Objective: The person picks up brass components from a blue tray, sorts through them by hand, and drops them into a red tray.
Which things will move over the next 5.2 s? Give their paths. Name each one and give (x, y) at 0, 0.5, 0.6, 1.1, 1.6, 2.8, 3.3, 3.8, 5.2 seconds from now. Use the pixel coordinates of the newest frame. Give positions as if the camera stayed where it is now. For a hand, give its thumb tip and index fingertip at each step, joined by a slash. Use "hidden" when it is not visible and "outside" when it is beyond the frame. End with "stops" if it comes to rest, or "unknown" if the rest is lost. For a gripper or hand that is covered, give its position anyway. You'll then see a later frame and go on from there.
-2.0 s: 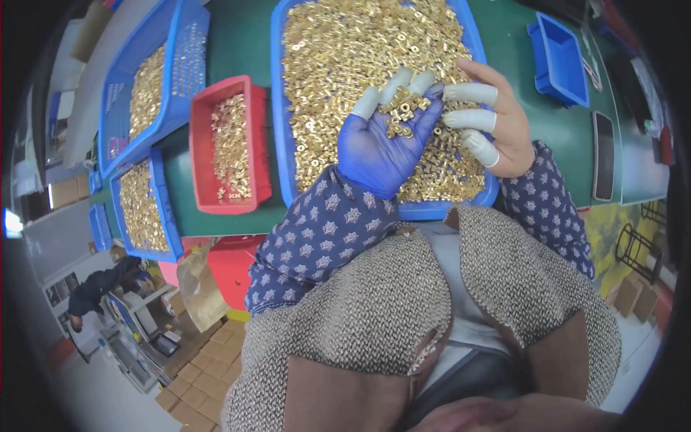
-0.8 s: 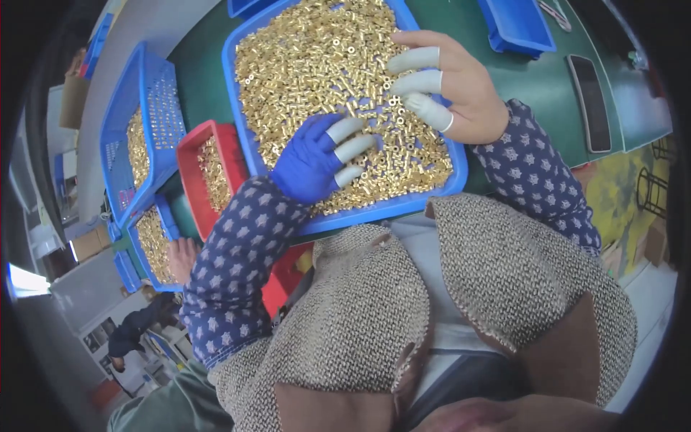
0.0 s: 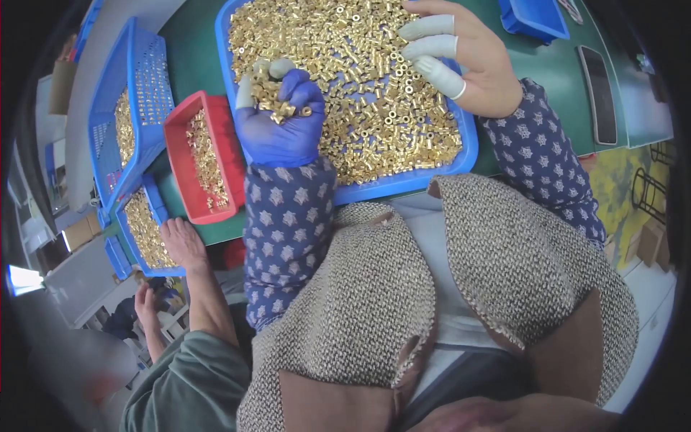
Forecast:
handful of brass components: (271, 95) (321, 94) (338, 95) (362, 99) (370, 108) (360, 104) stops
left hand: (194, 202)/(195, 201) (286, 76)/(309, 42) (302, 72)/(330, 42) (331, 70)/(373, 54) (347, 72)/(379, 63) (336, 78)/(365, 67) (344, 77)/(364, 67) (329, 79)/(368, 61) (334, 73)/(369, 50)
right hand: (423, 61)/(405, 55) (415, 67)/(396, 58) (412, 69)/(392, 60) (399, 80)/(373, 70) (395, 79)/(372, 73) (394, 90)/(372, 84) (396, 99)/(370, 83) (400, 100)/(386, 87) (393, 111)/(372, 93)

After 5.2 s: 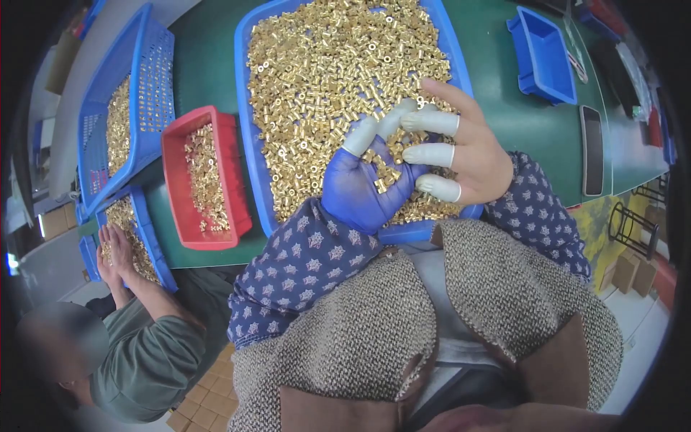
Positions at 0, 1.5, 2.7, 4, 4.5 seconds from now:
handful of brass components: (390, 160) (397, 153) (403, 149) hidden hidden
left hand: (368, 123)/(404, 105) (362, 121)/(404, 100) (361, 121)/(411, 100) (218, 149)/(205, 123) (421, 71)/(419, 29)
right hand: (425, 176)/(408, 156) (421, 183)/(403, 164) (415, 203)/(397, 172) (447, 146)/(423, 130) (468, 126)/(452, 110)

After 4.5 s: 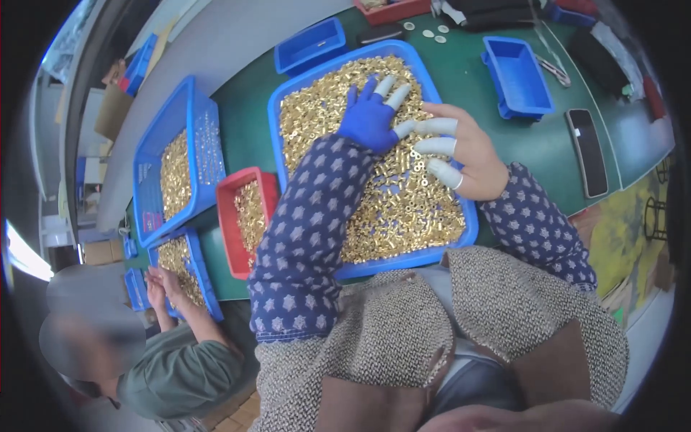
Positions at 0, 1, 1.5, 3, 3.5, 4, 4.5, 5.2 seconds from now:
handful of brass components: hidden (331, 176) (361, 172) (383, 180) (384, 181) (393, 184) stops
left hand: (410, 123)/(404, 87) (309, 157)/(316, 148) (341, 154)/(360, 136) (359, 159)/(386, 139) (361, 158)/(392, 141) (370, 161)/(404, 150) (370, 160)/(397, 155) (374, 164)/(397, 156)
right hand: (430, 161)/(417, 152) (425, 165)/(412, 162) (420, 164)/(405, 159) (419, 179)/(400, 169) (418, 173)/(399, 157) (420, 180)/(397, 161) (423, 189)/(404, 180) (420, 186)/(398, 176)

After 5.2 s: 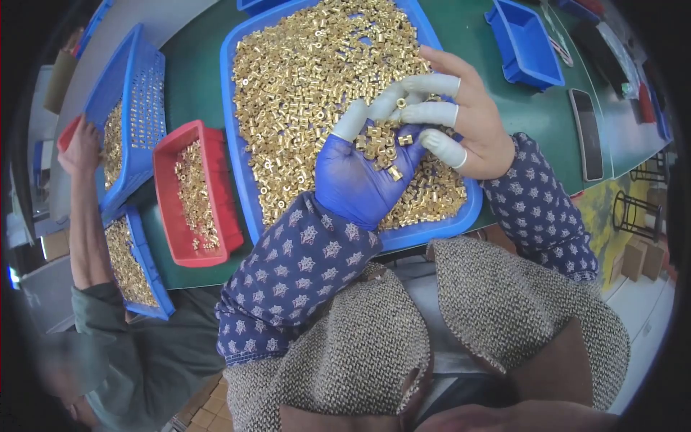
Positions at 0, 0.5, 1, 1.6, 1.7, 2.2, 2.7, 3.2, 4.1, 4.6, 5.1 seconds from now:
handful of brass components: (381, 141) (388, 143) (385, 141) (383, 143) (381, 144) (387, 145) (394, 148) (394, 150) (397, 144) (396, 142) (392, 141)
left hand: (358, 108)/(389, 101) (358, 108)/(396, 99) (361, 102)/(379, 113) (352, 107)/(385, 96) (355, 107)/(387, 97) (362, 104)/(381, 113) (355, 107)/(400, 91) (358, 108)/(393, 96) (360, 107)/(399, 92) (359, 106)/(397, 92) (349, 105)/(390, 87)
right hand: (429, 140)/(398, 124) (426, 136)/(405, 120) (434, 150)/(410, 136) (427, 163)/(395, 138) (421, 164)/(394, 137) (421, 173)/(392, 143) (422, 160)/(397, 133) (424, 175)/(393, 146) (424, 163)/(399, 145) (418, 170)/(397, 150) (424, 185)/(398, 159)

